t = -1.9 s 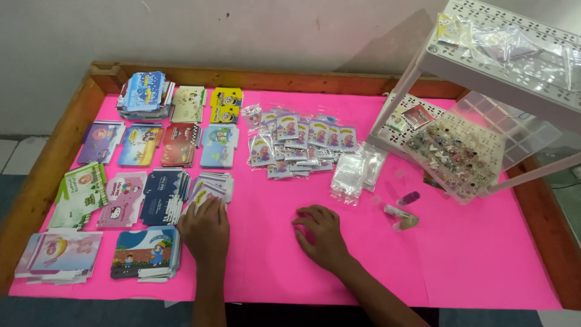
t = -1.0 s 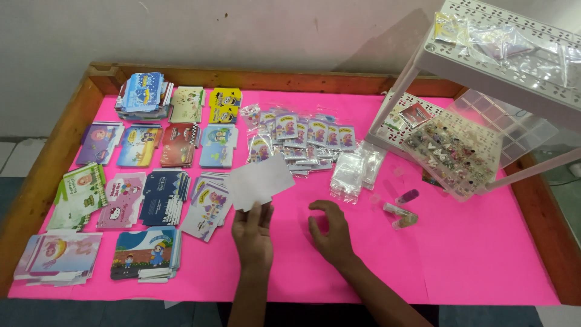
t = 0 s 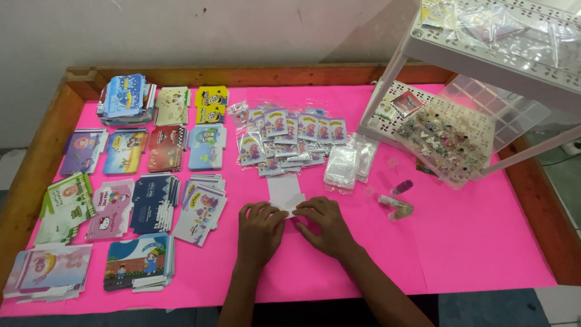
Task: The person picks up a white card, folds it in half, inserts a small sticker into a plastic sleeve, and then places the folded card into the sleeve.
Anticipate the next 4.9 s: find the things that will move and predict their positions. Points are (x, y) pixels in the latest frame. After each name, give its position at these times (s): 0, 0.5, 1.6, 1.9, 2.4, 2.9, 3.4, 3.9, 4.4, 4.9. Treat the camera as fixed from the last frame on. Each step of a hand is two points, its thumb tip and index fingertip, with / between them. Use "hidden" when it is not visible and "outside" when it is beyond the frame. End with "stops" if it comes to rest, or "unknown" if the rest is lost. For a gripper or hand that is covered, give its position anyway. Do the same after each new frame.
white and purple printed card: (286, 194) (288, 197) (288, 198) (287, 198) (287, 199) (291, 208) (293, 218) (292, 215) (291, 213) (293, 208)
left hand: (282, 220)/(286, 215) (286, 220)/(286, 215) (292, 222)/(287, 213) (298, 218)/(288, 211) (283, 224)/(286, 212) (275, 234)/(289, 225) (272, 232)/(284, 228) (278, 236)/(278, 231) (280, 232)/(280, 229) (283, 228)/(283, 224)
right hand: (298, 224)/(294, 214) (301, 219)/(299, 216) (304, 218)/(303, 214) (304, 218)/(302, 214) (305, 218)/(303, 214) (310, 217)/(305, 212) (308, 233)/(293, 224) (298, 234)/(296, 221) (296, 233)/(293, 225) (298, 225)/(299, 222)

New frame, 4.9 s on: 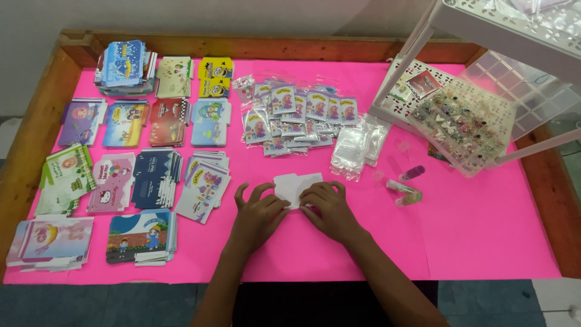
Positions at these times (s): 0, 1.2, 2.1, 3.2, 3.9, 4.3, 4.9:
left hand: (286, 210)/(286, 206) (296, 206)/(285, 196) (286, 208)/(286, 196) (283, 206)/(279, 196) (279, 211)/(279, 202) (281, 212)/(284, 197) (284, 209)/(277, 202)
right hand: (301, 207)/(302, 205) (302, 206)/(301, 202) (302, 206)/(302, 202) (317, 191)/(317, 185) (313, 197)/(313, 184) (310, 193)/(307, 174) (316, 198)/(311, 175)

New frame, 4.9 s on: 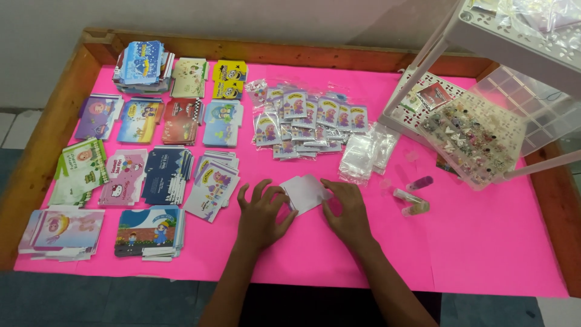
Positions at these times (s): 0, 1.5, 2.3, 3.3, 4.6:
right hand: (325, 202)/(321, 179) (305, 210)/(302, 207) (299, 214)/(300, 206) (307, 208)/(302, 204) (314, 202)/(315, 198)

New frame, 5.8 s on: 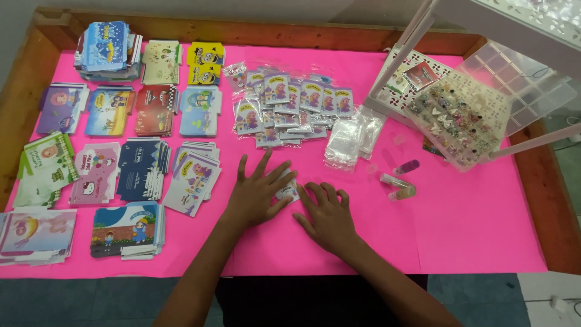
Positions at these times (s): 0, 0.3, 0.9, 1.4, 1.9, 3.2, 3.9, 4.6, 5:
yellowish glue stick with white end: (402, 193) (402, 193) (402, 193) (402, 193) (402, 193) (402, 193) (402, 193) (394, 193) (327, 198)
left hand: (292, 198)/(294, 173) (292, 200)/(287, 167) (287, 195)/(295, 180) (282, 199)/(293, 181) (271, 201)/(291, 180) (279, 192)/(281, 188) (275, 187)/(276, 182) stops
right hand: (295, 214)/(300, 188) (294, 218)/(300, 189) (295, 221)/(300, 190) (293, 224)/(296, 193) (294, 209)/(301, 189) (296, 199)/(302, 173) (341, 191)/(346, 182) (387, 197)/(406, 196) (318, 206)/(323, 185)

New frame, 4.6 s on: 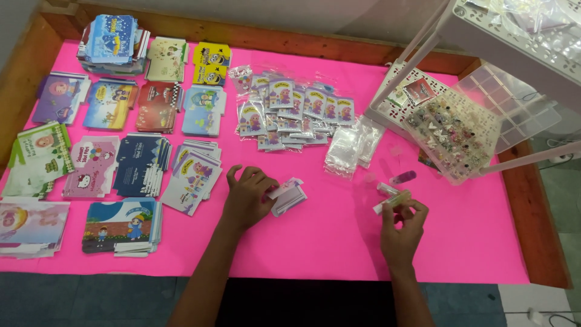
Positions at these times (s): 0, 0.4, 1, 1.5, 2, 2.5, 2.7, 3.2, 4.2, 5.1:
white and purple printed card: (288, 196) (288, 196) (286, 196) (286, 196) (285, 195) (286, 199) (284, 201) (283, 202) (282, 202) (284, 208)
yellowish glue stick with white end: (392, 202) (328, 203) (307, 198) (296, 201) (294, 202) (314, 193) (305, 199) (309, 203) (341, 207) (396, 202)
left hand: (273, 196)/(276, 186) (275, 194)/(275, 186) (273, 195)/(275, 186) (273, 194)/(275, 186) (276, 194)/(275, 186) (273, 192)/(277, 188) (275, 193)/(278, 187) (275, 193)/(277, 190) (276, 192)/(277, 189) (277, 200)/(280, 199)
right hand: (385, 205)/(403, 204) (319, 210)/(324, 190) (298, 203)/(304, 193) (289, 208)/(296, 199) (287, 210)/(293, 201) (308, 198)/(313, 189) (298, 205)/(305, 196) (304, 210)/(309, 201) (339, 211)/(342, 201) (381, 202)/(391, 197)

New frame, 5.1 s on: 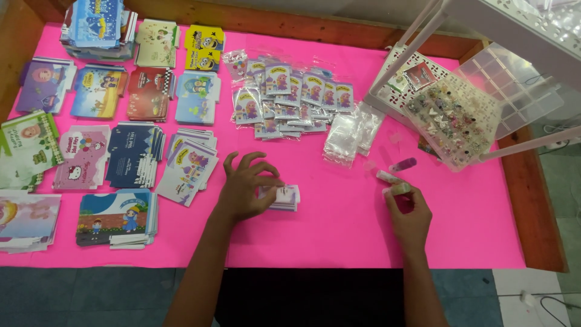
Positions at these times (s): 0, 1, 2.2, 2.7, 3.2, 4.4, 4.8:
white and purple printed card: (283, 197) (275, 194) (283, 196) (283, 192) (281, 186) (299, 203) (304, 198)
left hand: (276, 189)/(279, 188) (278, 198)/(282, 185) (273, 205)/(276, 181) (273, 197)/(267, 196) (278, 191)/(277, 195) (318, 157)/(318, 152) (326, 156)/(327, 153)
right hand: (382, 190)/(392, 185) (277, 229)/(285, 191) (288, 203)/(289, 187) (287, 202)/(294, 188) (279, 203)/(289, 186) (306, 189)/(307, 188) (313, 188)/(316, 186)

